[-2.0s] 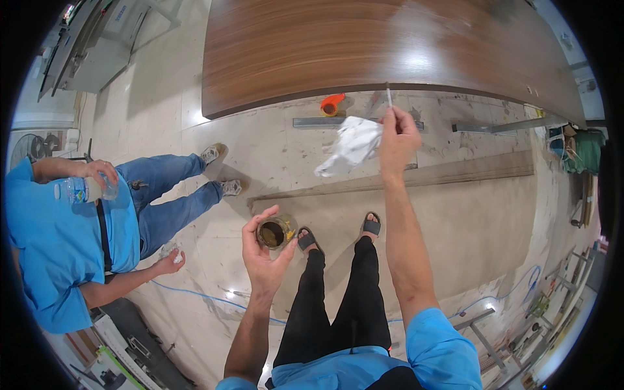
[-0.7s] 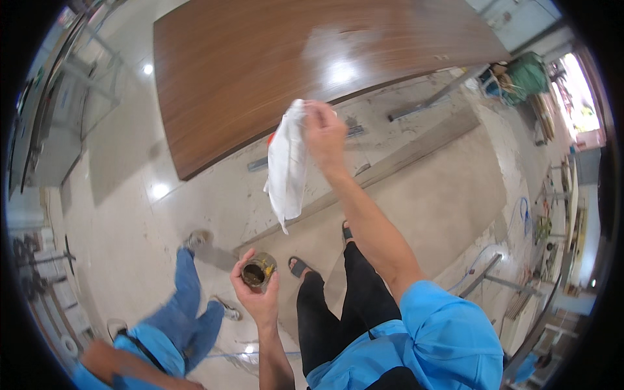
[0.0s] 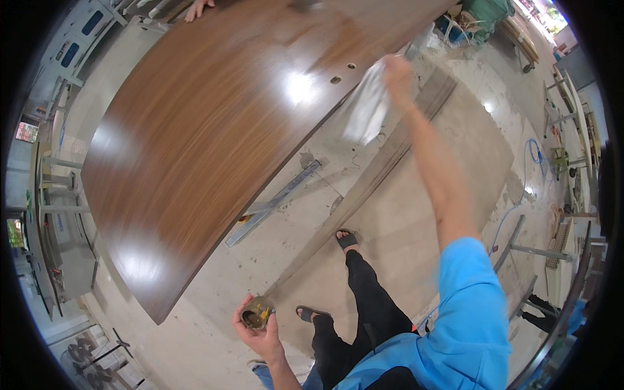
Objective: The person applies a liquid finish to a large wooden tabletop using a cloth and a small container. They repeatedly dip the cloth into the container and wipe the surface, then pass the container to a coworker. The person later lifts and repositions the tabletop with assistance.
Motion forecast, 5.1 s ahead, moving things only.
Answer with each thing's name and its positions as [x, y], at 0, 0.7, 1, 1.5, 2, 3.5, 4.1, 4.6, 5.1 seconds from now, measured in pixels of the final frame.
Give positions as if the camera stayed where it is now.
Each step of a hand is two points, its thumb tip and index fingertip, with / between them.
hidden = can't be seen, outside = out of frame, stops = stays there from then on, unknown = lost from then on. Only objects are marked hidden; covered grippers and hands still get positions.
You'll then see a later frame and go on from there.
small glass jar of dark stain: [256, 314] [264, 298] [238, 354] [213, 379] [185, 371] [171, 361] [168, 351] [169, 343] [177, 352]
white cloth rag: [369, 102] [362, 96] [222, 260] [119, 324] [149, 244] [164, 202] [142, 240] stops
thin white applicator brush: [252, 182] [338, 89] [221, 139] [57, 274] [96, 188] hidden [156, 267] [168, 355] [172, 361]
left hand: [274, 315]/[240, 304] [287, 300]/[247, 289] [253, 354]/[223, 346] [226, 382]/[201, 373] [196, 374]/[174, 365] [182, 365]/[162, 353] [178, 356]/[158, 342] [178, 349]/[160, 335] [185, 355]/[165, 345]
right hand: [386, 64]/[385, 61] [339, 105]/[339, 107] [197, 278]/[197, 279] [64, 284]/[66, 287] [100, 192]/[103, 190] [167, 204]/[166, 201] [162, 273]/[161, 268] [177, 360]/[172, 358] [181, 365]/[176, 365]

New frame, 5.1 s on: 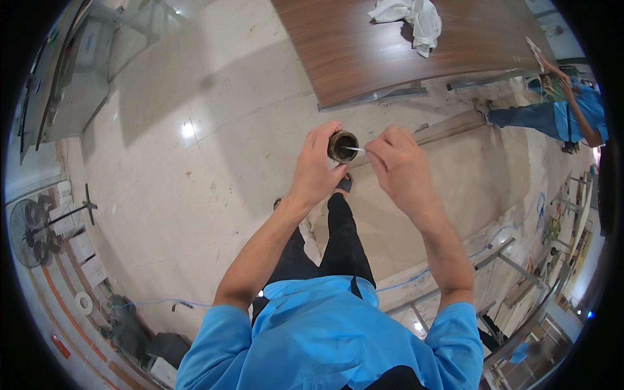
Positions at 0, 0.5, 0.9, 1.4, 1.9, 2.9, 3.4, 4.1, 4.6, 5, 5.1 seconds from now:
small glass jar of dark stain: [343, 146] [336, 133] [327, 138] [309, 131] [315, 182] [378, 147] [343, 167] [335, 173] [319, 178] [307, 181] [304, 182]
white cloth rag: [414, 19] [435, 25] [386, 16] [371, 105] [344, 236] [400, 165] [391, 116] [372, 126] [346, 127] [326, 137] [325, 142]
thin white applicator brush: [355, 149] [366, 124] [374, 107] [381, 89] [330, 201] [412, 129] [397, 91] [386, 96] [345, 109] [326, 116] [330, 116]
left hand: [344, 159]/[338, 127] [348, 146]/[334, 113] [342, 149]/[321, 119] [325, 145]/[301, 110] [323, 196]/[310, 162] [384, 159]/[379, 128] [353, 178]/[341, 149] [346, 183]/[330, 155] [331, 188]/[313, 160] [320, 192]/[300, 165] [318, 192]/[297, 165]
right hand: [372, 159]/[372, 152] [461, 29]/[459, 29] [378, 17]/[379, 12] [384, 95]/[381, 97] [355, 212]/[356, 206] [414, 142]/[414, 137] [400, 99]/[401, 95] [385, 106]/[386, 102] [353, 117]/[354, 112] [336, 124]/[337, 119] [337, 123]/[338, 119]

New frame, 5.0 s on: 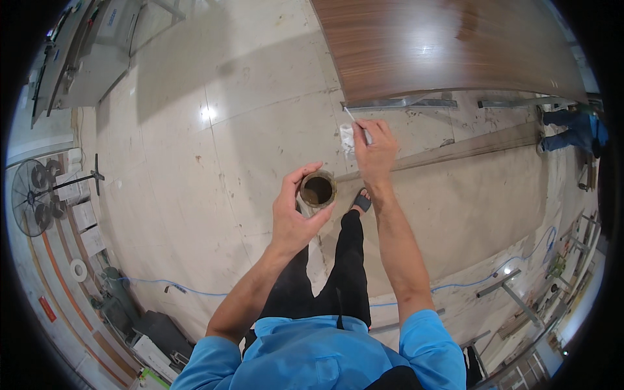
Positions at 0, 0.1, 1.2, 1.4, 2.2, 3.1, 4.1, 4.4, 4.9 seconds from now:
small glass jar of dark stain: [318, 189] [314, 190] [302, 189] [309, 186] [270, 183] [252, 211] [253, 213] [256, 210] [254, 217]
white cloth rag: [347, 139] [345, 145] [372, 150] [440, 141] [435, 92] [390, 116] [351, 162] stops
thin white applicator brush: [350, 115] [355, 115] [413, 123] [472, 142] hidden hidden [369, 130] [369, 124] [374, 124]
left hand: [331, 204]/[312, 169] [329, 204]/[308, 169] [317, 203]/[296, 165] [324, 202]/[304, 163] [291, 199]/[260, 159] [272, 226]/[242, 187] [269, 225]/[245, 193] [272, 222]/[246, 191] [272, 226]/[245, 197]
right hand: [361, 125]/[363, 120] [362, 125]/[364, 120] [405, 134]/[403, 131] [465, 137]/[459, 130] [410, 87]/[413, 85] [401, 104]/[394, 93] [373, 137]/[375, 134] [373, 134]/[376, 132] [377, 134]/[380, 133]

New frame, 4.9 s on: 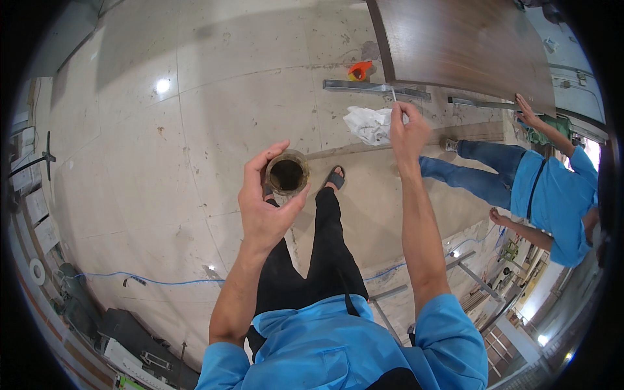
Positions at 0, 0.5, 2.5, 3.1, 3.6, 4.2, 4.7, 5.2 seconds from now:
small glass jar of dark stain: [288, 173] [291, 172] [258, 42] outside outside outside outside outside
white cloth rag: [370, 125] [371, 127] [358, 83] [357, 106] [328, 224] [281, 255] [321, 169] [282, 146]
thin white applicator brush: [394, 96] [394, 95] hidden hidden hidden hidden [354, 179] [313, 122]
left hand: [307, 184]/[279, 149] [310, 185]/[281, 148] [271, 68]/[261, 17] [286, 1]/outside outside outside outside outside
right hand: [397, 104]/[397, 104] [397, 105]/[395, 104] [360, 79]/[359, 72] [371, 103]/[364, 95] [346, 231]/[346, 233] [294, 271]/[294, 272] [343, 191]/[345, 191] [310, 133]/[314, 134]

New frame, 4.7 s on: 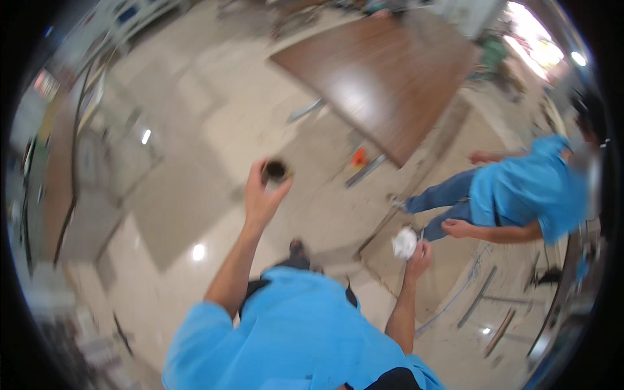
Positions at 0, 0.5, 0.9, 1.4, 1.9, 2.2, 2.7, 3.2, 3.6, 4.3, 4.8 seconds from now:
small glass jar of dark stain: [276, 173] [226, 182] [214, 169] [261, 156] [265, 160] [264, 160] [269, 159] [281, 137] [276, 106] [272, 94] [274, 98]
white cloth rag: [404, 243] [378, 246] [332, 215] [281, 189] [273, 191] [269, 193] [274, 194] [283, 171] [284, 130] [301, 149] [296, 157]
thin white applicator brush: [422, 235] [385, 224] [347, 195] [277, 164] [270, 163] [268, 164] [273, 164] [282, 142] [278, 106] [280, 101] [289, 111]
left hand: [290, 182]/[275, 161] [242, 191]/[224, 175] [227, 181]/[217, 160] [273, 172]/[270, 150] [277, 177]/[276, 152] [274, 176]/[274, 151] [278, 175]/[277, 151] [287, 155]/[285, 132] [281, 123]/[277, 103] [275, 105]/[272, 94] [277, 108]/[276, 96]
right hand: [422, 244]/[422, 243] [388, 230]/[389, 229] [350, 205]/[353, 204] [286, 174]/[291, 172] [275, 171]/[280, 168] [273, 172]/[279, 169] [279, 174]/[283, 171] [287, 149]/[291, 148] [281, 114]/[287, 108] [302, 137]/[304, 142] [298, 150]/[304, 152]

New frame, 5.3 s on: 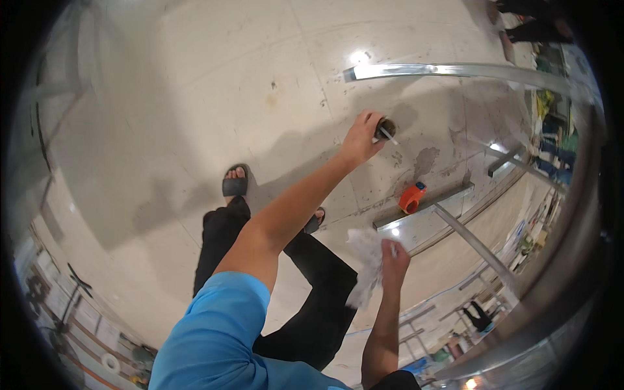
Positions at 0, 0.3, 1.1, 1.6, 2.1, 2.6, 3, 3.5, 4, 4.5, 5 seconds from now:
small glass jar of dark stain: [384, 129] [380, 125] [403, 105] [403, 100] [403, 100] [403, 100] [403, 100] hidden hidden hidden hidden
white cloth rag: [366, 265] [380, 165] [383, 125] [386, 127] [394, 81] [380, 84] [380, 84] hidden hidden hidden hidden
thin white applicator brush: [390, 137] [388, 132] [408, 108] [407, 102] hidden hidden hidden hidden hidden hidden hidden
left hand: [383, 142]/[385, 116] [380, 138]/[381, 114] [283, 92]/[297, 73] [207, 124]/[205, 105] [221, 113]/[217, 97] [244, 137]/[236, 125] [210, 265]/[216, 273] [172, 133]/[170, 147] unknown
right hand: [386, 240]/[386, 241] [382, 151]/[399, 141] [398, 103]/[409, 107] [408, 111]/[405, 114] [402, 73]/[404, 74] [373, 143]/[378, 149] [347, 245]/[343, 249] [375, 326]/[364, 321] [336, 325]/[330, 322] [377, 323]/[371, 317] [389, 360]/[379, 344]

